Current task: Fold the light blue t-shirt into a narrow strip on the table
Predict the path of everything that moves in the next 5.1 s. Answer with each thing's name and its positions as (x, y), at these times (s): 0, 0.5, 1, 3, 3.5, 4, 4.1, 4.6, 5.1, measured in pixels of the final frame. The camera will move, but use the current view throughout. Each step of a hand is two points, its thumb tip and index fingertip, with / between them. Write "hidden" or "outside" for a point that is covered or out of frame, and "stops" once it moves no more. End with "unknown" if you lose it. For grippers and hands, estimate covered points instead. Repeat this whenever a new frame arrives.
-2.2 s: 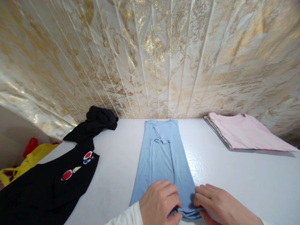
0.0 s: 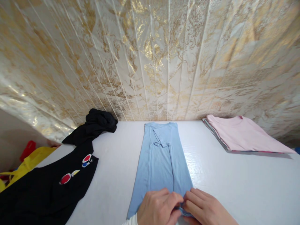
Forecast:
light blue t-shirt: (162, 166) (162, 168) (162, 170) (161, 170) (161, 167) (162, 161) (162, 160) (161, 159) (163, 156)

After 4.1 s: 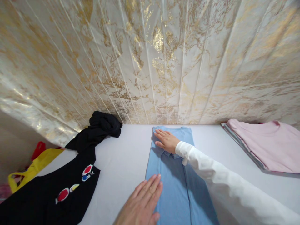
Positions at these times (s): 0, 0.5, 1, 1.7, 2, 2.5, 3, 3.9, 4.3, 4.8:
light blue t-shirt: (174, 178) (173, 174) (175, 171) (174, 169) (173, 168) (173, 166) stops
left hand: (160, 210)/(163, 186) (162, 204)/(169, 190) (178, 179)/(177, 154) (186, 154)/(185, 141) (193, 162)/(190, 146) (193, 162)/(189, 145) (168, 136)/(166, 134) (166, 135)/(167, 131) (170, 139)/(178, 134) (191, 157)/(190, 142)
right hand: (155, 143)/(154, 134) (153, 139)/(153, 130) (180, 139)/(176, 131) (192, 130)/(186, 127) (191, 127)/(187, 129) (188, 125)/(190, 128) (192, 129)/(189, 130) (187, 128)/(188, 129) (192, 126)/(188, 126) (191, 125)/(190, 124)

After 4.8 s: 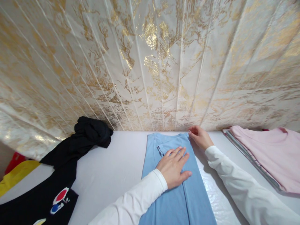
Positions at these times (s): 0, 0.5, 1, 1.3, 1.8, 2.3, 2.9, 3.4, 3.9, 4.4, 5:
left hand: (192, 174)/(190, 155) (201, 170)/(191, 149) (197, 169)/(185, 146) (196, 169)/(183, 146) (200, 169)/(189, 147) unknown
right hand: (190, 133)/(189, 131) (188, 132)/(188, 131) (194, 132)/(192, 131) (183, 135)/(179, 134) (188, 132)/(189, 136) (182, 133)/(185, 135) (187, 131)/(183, 131) (191, 134)/(186, 136) (186, 135)/(186, 136) (186, 135)/(186, 136) (188, 132)/(188, 135)

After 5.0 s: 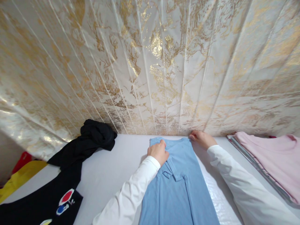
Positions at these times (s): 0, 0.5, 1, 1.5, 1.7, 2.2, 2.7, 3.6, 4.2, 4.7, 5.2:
left hand: (164, 152)/(165, 147) (197, 172)/(196, 158) (200, 174)/(188, 152) (166, 151)/(163, 150) (163, 148)/(162, 145) (166, 163)/(171, 158) (162, 145)/(162, 149) (162, 151)/(165, 147) (165, 164)/(166, 156) (157, 152)/(162, 150) (158, 151)/(161, 152)
right hand: (191, 136)/(191, 139) (189, 140)/(190, 141) (191, 138)/(190, 138) (179, 158)/(174, 148) (171, 165)/(172, 150) (168, 166)/(170, 149) (168, 169)/(170, 149) (168, 172)/(166, 152) (170, 168)/(165, 156) (169, 168)/(170, 163) (173, 171)/(173, 171)

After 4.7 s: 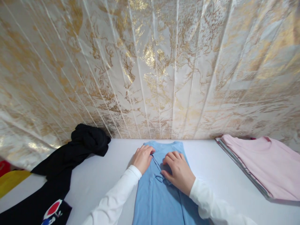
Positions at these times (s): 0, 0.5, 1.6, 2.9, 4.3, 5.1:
left hand: (151, 156)/(155, 154) (152, 155)/(154, 157) (164, 163)/(168, 156) (173, 175)/(173, 158) (143, 141)/(146, 142) (152, 176)/(161, 173)
right hand: (163, 172)/(163, 167) (166, 175)/(166, 175) (170, 166)/(169, 151) (173, 158)/(172, 146) (151, 178)/(148, 159) (161, 163)/(157, 152)

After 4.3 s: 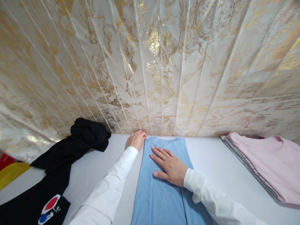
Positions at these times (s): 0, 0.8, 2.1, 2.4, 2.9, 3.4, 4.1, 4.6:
left hand: (144, 137)/(147, 138) (153, 173)/(163, 171) (153, 169)/(159, 170) (155, 176)/(160, 174) (156, 174)/(159, 175) (151, 178)/(158, 179) (161, 183)/(167, 183) (163, 178)/(170, 178)
right hand: (153, 175)/(150, 156) (163, 160)/(159, 148) (161, 172)/(162, 172) (164, 172)/(164, 174) (165, 175)/(163, 176) (170, 177)/(163, 181) (175, 170)/(166, 173) (179, 179)/(174, 177)

